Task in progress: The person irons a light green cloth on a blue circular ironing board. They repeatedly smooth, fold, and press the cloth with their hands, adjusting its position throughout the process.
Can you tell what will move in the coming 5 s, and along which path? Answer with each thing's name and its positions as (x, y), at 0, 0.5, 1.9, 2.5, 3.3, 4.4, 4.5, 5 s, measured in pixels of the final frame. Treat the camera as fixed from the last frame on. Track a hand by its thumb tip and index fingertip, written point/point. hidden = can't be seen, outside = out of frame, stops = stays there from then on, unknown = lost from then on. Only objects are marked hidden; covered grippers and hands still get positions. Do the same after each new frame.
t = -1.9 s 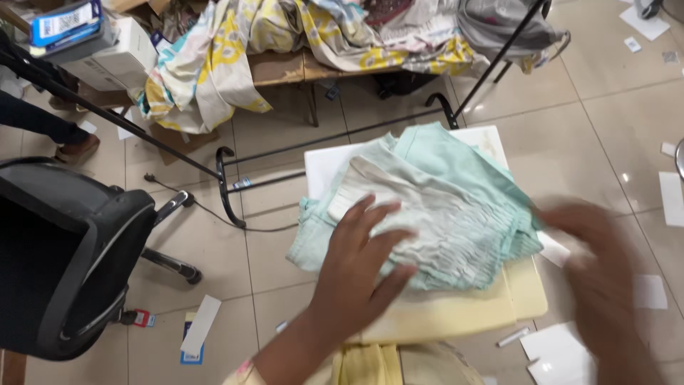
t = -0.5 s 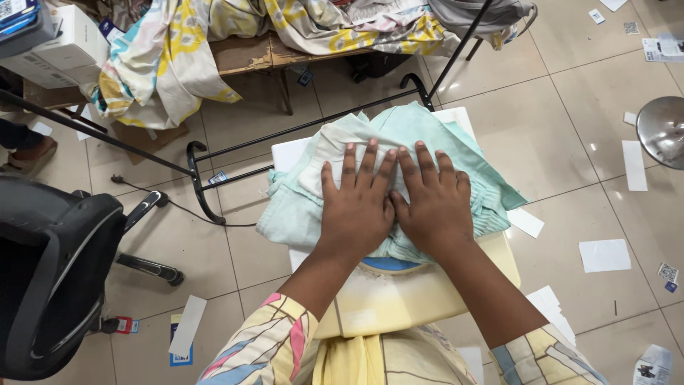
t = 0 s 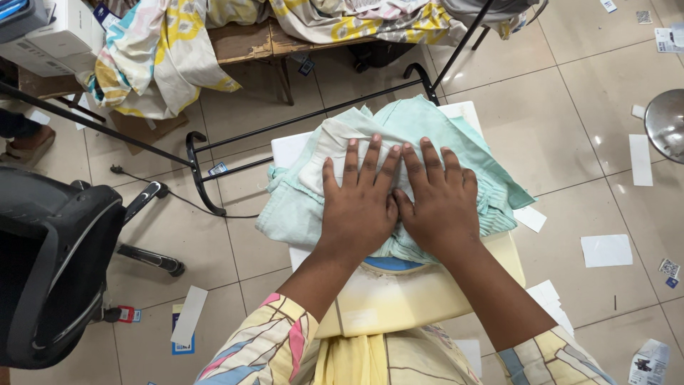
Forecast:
light green cloth shorts: (393, 183) (393, 182) (357, 155) (347, 180) (336, 227) (357, 257) (364, 256) (390, 249)
left hand: (393, 195)/(394, 147) (392, 195)/(393, 147) (333, 150)/(317, 114) (313, 197)/(292, 158) (311, 273)/(288, 230) (357, 310)/(349, 258) (367, 307)/(362, 256) (417, 286)/(426, 237)
right hand: (400, 193)/(408, 147) (399, 192)/(409, 146) (337, 138)/(343, 108) (310, 183)/(306, 142) (309, 260)/(298, 219) (360, 299)/(360, 250) (371, 295)/(375, 247) (423, 275)/(440, 230)

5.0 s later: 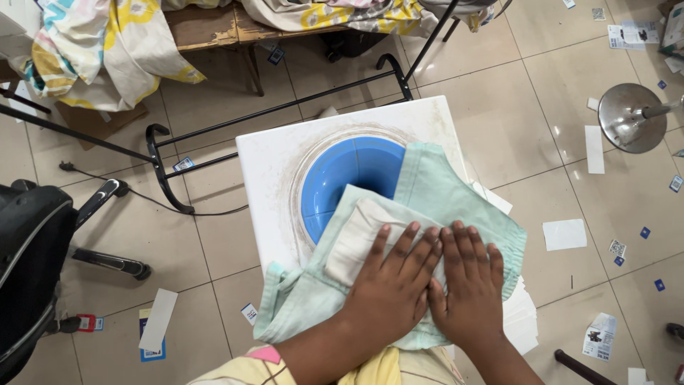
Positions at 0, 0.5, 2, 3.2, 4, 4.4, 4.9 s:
light green cloth shorts: (398, 251) (393, 202) (335, 184) (349, 249) (402, 251) (375, 241) (443, 249)
left hand: (427, 289)/(437, 239) (447, 222)/(453, 181) (330, 187)/(297, 146) (395, 286)/(366, 229) (445, 284)/(400, 217) (390, 293)/(392, 228) (457, 309)/(478, 244)
right hand: (430, 277)/(447, 230) (453, 213)/(465, 174) (323, 162)/(315, 120) (385, 282)/(386, 223) (441, 273)/(409, 197) (385, 279)/(402, 229) (453, 312)/(499, 266)

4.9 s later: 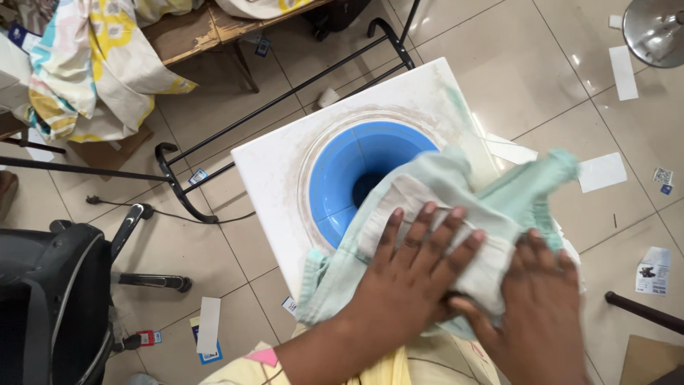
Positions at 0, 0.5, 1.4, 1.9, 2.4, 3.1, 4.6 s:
light green cloth shorts: (444, 241) (407, 183) (344, 184) (330, 217) (358, 278) (441, 230) (329, 229)
left hand: (467, 303)/(477, 235) (449, 200)/(438, 141) (325, 173)/(317, 134) (320, 258)/(291, 217) (362, 356)/(342, 307) (478, 276)/(464, 223) (314, 297)/(298, 248)
right hand: (465, 302)/(507, 249) (444, 183)/(469, 135) (320, 162)/(334, 118) (303, 249)/(297, 194) (358, 349)/(361, 296) (483, 238)/(477, 190) (307, 260)/(300, 215)

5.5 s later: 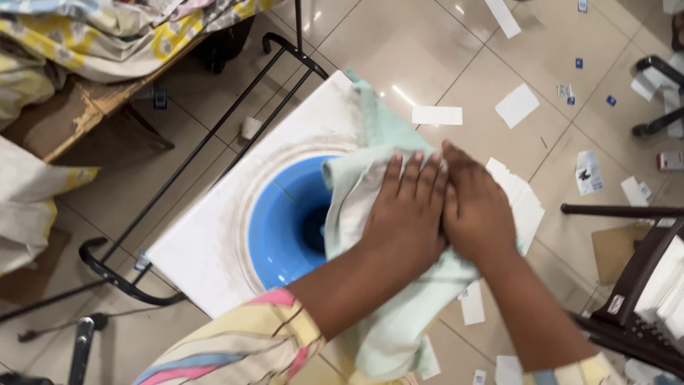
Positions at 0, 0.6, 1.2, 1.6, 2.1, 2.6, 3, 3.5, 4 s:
light green cloth shorts: (408, 219) (349, 192) (283, 249) (363, 311) (400, 218) (359, 200) (311, 232) (362, 286) (394, 235)
left hand: (442, 226)/(442, 172) (345, 149)/(331, 90) (281, 336)/(250, 298) (419, 383)/(402, 337) (441, 210)/(438, 159) (380, 168)/(364, 109) (338, 283)/(323, 217) (411, 327)/(391, 260) (460, 253)/(403, 208)
right hand: (449, 187)/(448, 146) (342, 99)/(355, 71) (255, 303)/(242, 249) (413, 341)/(402, 294) (442, 167)/(438, 126) (376, 122)/(376, 74) (333, 234)/(334, 176) (390, 336)/(360, 244) (424, 198)/(362, 191)

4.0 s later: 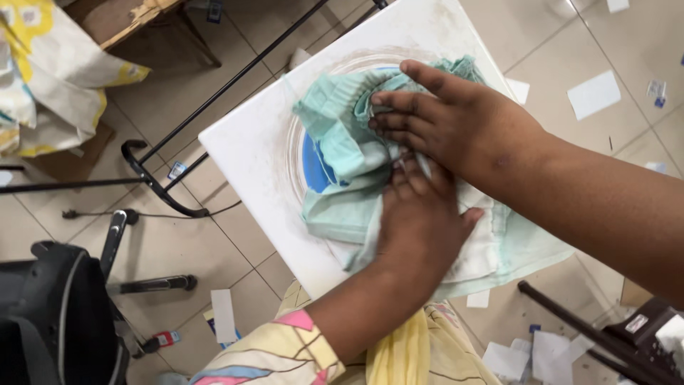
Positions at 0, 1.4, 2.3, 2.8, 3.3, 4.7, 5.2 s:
light green cloth shorts: (411, 182) (342, 203) (463, 182) (366, 203) (365, 123) (427, 187) (324, 201)
left hand: (478, 212)/(426, 154) (313, 240)/(360, 169) (483, 215)/(412, 162) (378, 217)/(382, 184) (383, 145)/(387, 142) (474, 197)/(410, 199) (318, 190)/(336, 178)
right hand: (451, 148)/(387, 130) (355, 257)/(374, 170) (499, 177)/(403, 139) (367, 230)/(378, 161) (318, 176)/(375, 168) (419, 143)/(372, 153) (315, 248)/(365, 194)

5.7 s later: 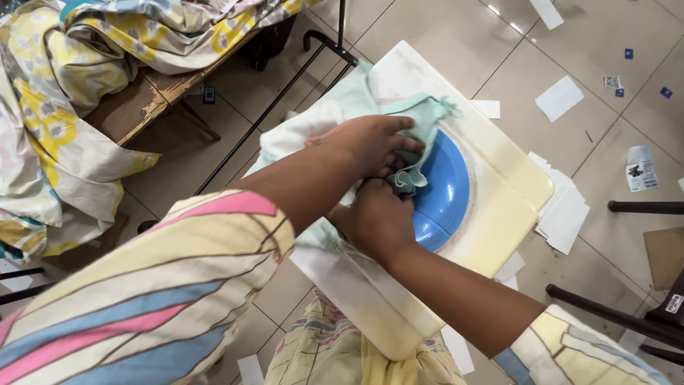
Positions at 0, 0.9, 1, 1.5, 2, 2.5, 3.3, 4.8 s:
light green cloth shorts: (347, 150) (474, 210) (453, 210) (414, 159) (340, 198) (322, 259) (455, 195) (331, 263)
left hand: (321, 153)/(387, 164) (516, 321)/(504, 208) (492, 298)/(498, 189) (467, 158)/(427, 64) (332, 209)/(293, 139) (323, 338)/(299, 281) (492, 238)/(478, 165) (330, 342)/(306, 292)
right hand: (324, 203)/(363, 192) (476, 279)/(503, 204) (468, 260)/(492, 201) (429, 130)/(427, 78) (303, 180)/(308, 119) (310, 332)/(303, 264) (482, 219)/(491, 158) (314, 326)/(304, 275)

